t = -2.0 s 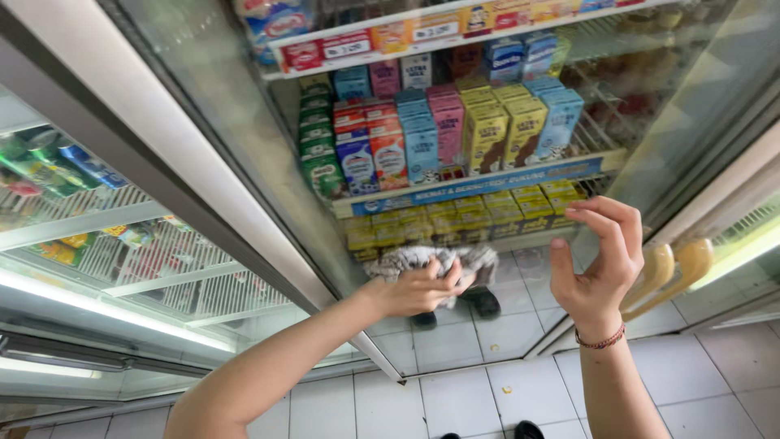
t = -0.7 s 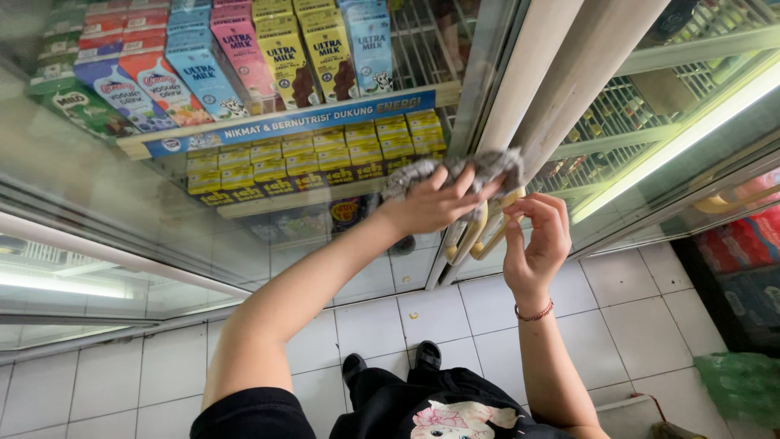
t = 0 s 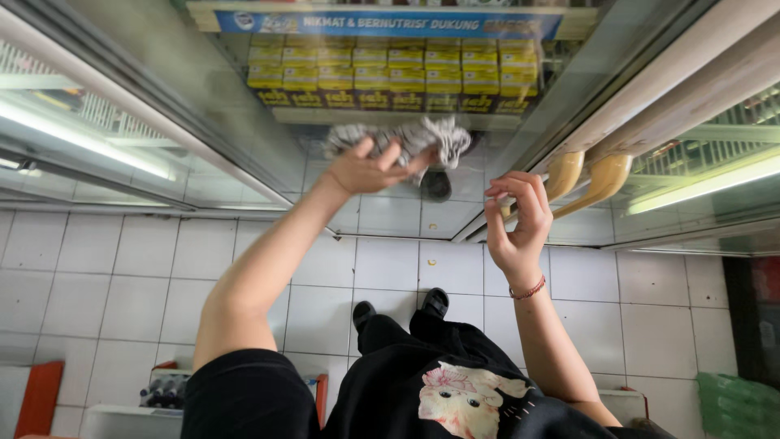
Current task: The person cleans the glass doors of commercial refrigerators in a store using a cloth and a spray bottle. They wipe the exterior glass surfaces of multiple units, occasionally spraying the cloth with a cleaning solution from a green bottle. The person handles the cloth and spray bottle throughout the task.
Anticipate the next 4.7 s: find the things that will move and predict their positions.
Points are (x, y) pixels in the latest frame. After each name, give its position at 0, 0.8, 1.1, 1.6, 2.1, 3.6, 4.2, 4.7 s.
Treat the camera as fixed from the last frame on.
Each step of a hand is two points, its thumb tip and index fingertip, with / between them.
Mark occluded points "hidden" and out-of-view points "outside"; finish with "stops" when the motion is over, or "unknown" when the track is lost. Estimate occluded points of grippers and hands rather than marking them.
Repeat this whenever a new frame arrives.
grey checkered cloth: (400, 140) (258, 154) (128, 72) (232, 146) (312, 202) (376, 211) (465, 186) (471, 213)
left hand: (412, 166)/(432, 156) (265, 175)/(278, 171) (167, 114)/(165, 87) (256, 161)/(265, 150) (318, 209)/(325, 204) (384, 222)/(393, 217) (467, 189)/(489, 194) (467, 218)/(484, 217)
right hand: (494, 198)/(494, 186) (331, 210)/(327, 198) (305, 206)/(299, 193) (331, 209)/(326, 197) (379, 226)/(377, 222) (438, 224)/(441, 217) (465, 221)/(489, 215) (477, 252)/(487, 241)

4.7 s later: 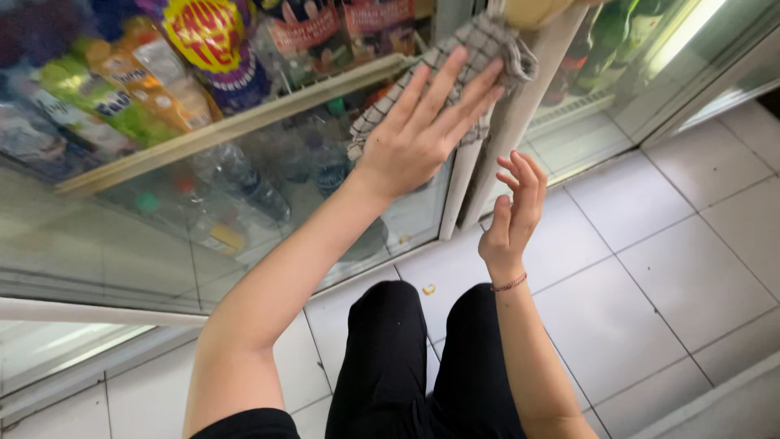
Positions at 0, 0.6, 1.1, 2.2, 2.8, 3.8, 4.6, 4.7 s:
grey checkered cloth: (445, 91) (394, 257) (287, 163) (230, 264) (245, 211) (252, 332) (313, 298) (321, 291)
left hand: (441, 116)/(483, 80) (401, 270)/(418, 258) (292, 183)/(330, 166) (257, 276)/(264, 258) (260, 234)/(268, 219) (266, 343)/(271, 332) (324, 309)/(328, 304) (335, 302)/(340, 293)
right hand: (507, 190)/(515, 152) (474, 262)/(472, 241) (412, 264)/(404, 246) (326, 284)/(317, 270) (314, 304)/(305, 291) (337, 326)/(329, 321) (400, 322)/(393, 312) (410, 326)/(403, 317)

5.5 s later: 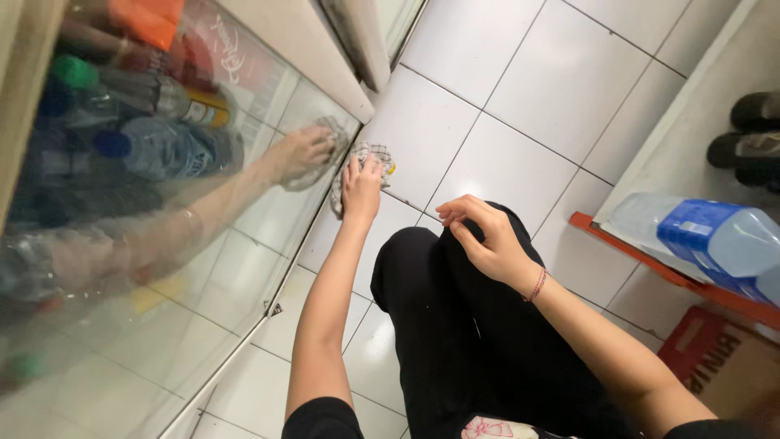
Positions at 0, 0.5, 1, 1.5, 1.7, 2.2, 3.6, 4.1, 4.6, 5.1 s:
grey checkered cloth: (363, 173) outside hidden hidden hidden hidden hidden hidden hidden hidden
left hand: (374, 176)/(379, 164) (547, 429)/(515, 334) unknown
right hand: (455, 222)/(440, 212) outside/(590, 356) unknown

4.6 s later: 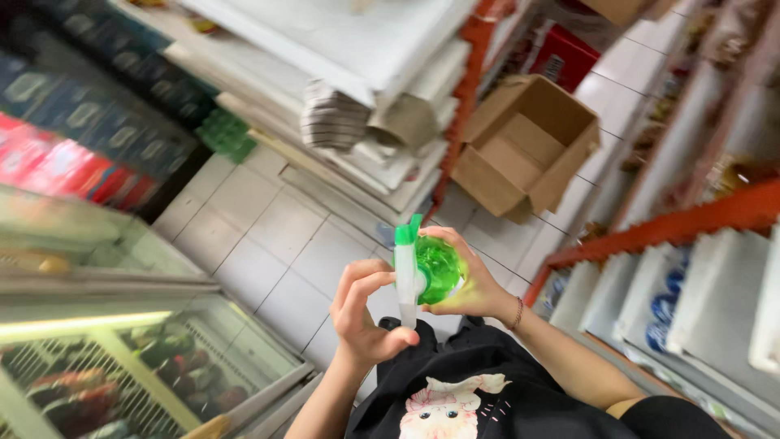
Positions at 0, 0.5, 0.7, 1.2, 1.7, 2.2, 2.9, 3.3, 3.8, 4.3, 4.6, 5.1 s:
green spray bottle: (429, 266) (177, 396) (125, 417) outside outside outside outside outside outside (26, 262) (89, 270) (167, 272)
left hand: (425, 334)/(390, 274) (147, 420)/(78, 401) outside outside outside unknown
right hand: (424, 311)/(422, 236) (223, 405)/(147, 361) (182, 411)/(94, 382) (48, 360)/outside outside outside outside outside (43, 300)/outside (94, 252)/(73, 278) (129, 251)/(114, 283) (184, 249)/(180, 286)

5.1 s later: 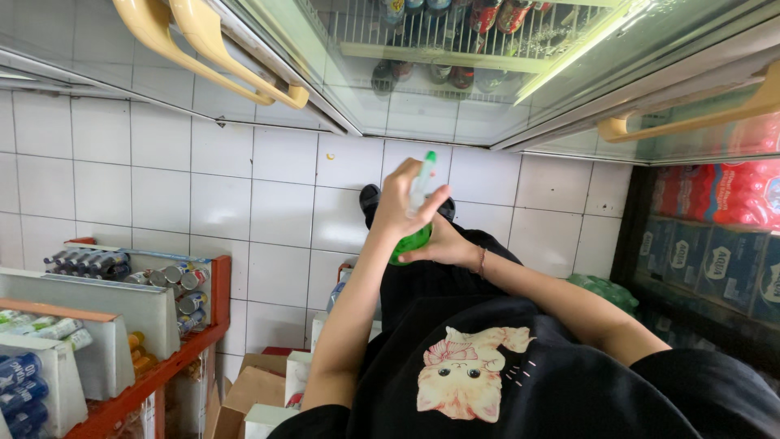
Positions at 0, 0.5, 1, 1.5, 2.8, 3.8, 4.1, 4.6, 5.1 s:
green spray bottle: (414, 222) (412, 219) (322, 221) (115, 258) outside outside outside outside hidden
left hand: (449, 189)/(431, 176) (450, 185)/(431, 183) (330, 177)/(319, 176) (64, 258)/(42, 259) outside outside outside (121, 376)/(103, 396) (102, 272)/(84, 269)
right hand: (403, 261)/(400, 210) (396, 248)/(397, 214) (329, 254)/(330, 216) (177, 270)/(171, 230) (98, 429)/outside outside outside (71, 376)/(81, 377) (110, 184)/(114, 190)

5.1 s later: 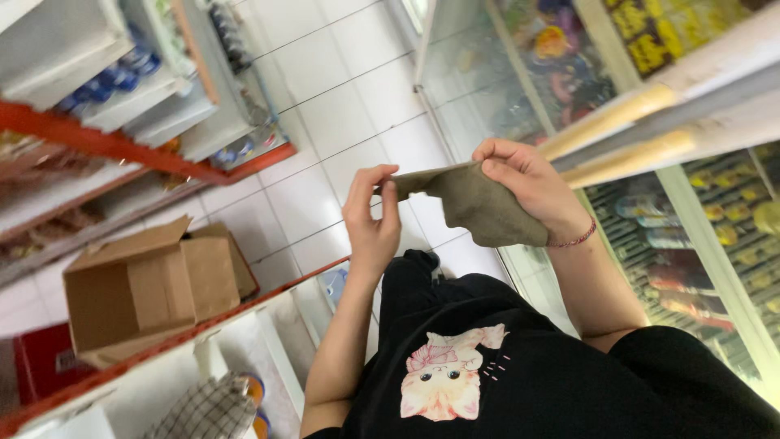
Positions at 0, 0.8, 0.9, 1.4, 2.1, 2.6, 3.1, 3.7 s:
olive-grey cloth: (475, 201) outside outside outside outside outside outside outside
left hand: (389, 184)/(391, 172) (752, 215)/(773, 212) outside outside outside outside outside outside
right hand: (485, 165)/(478, 167) outside outside outside outside outside outside outside

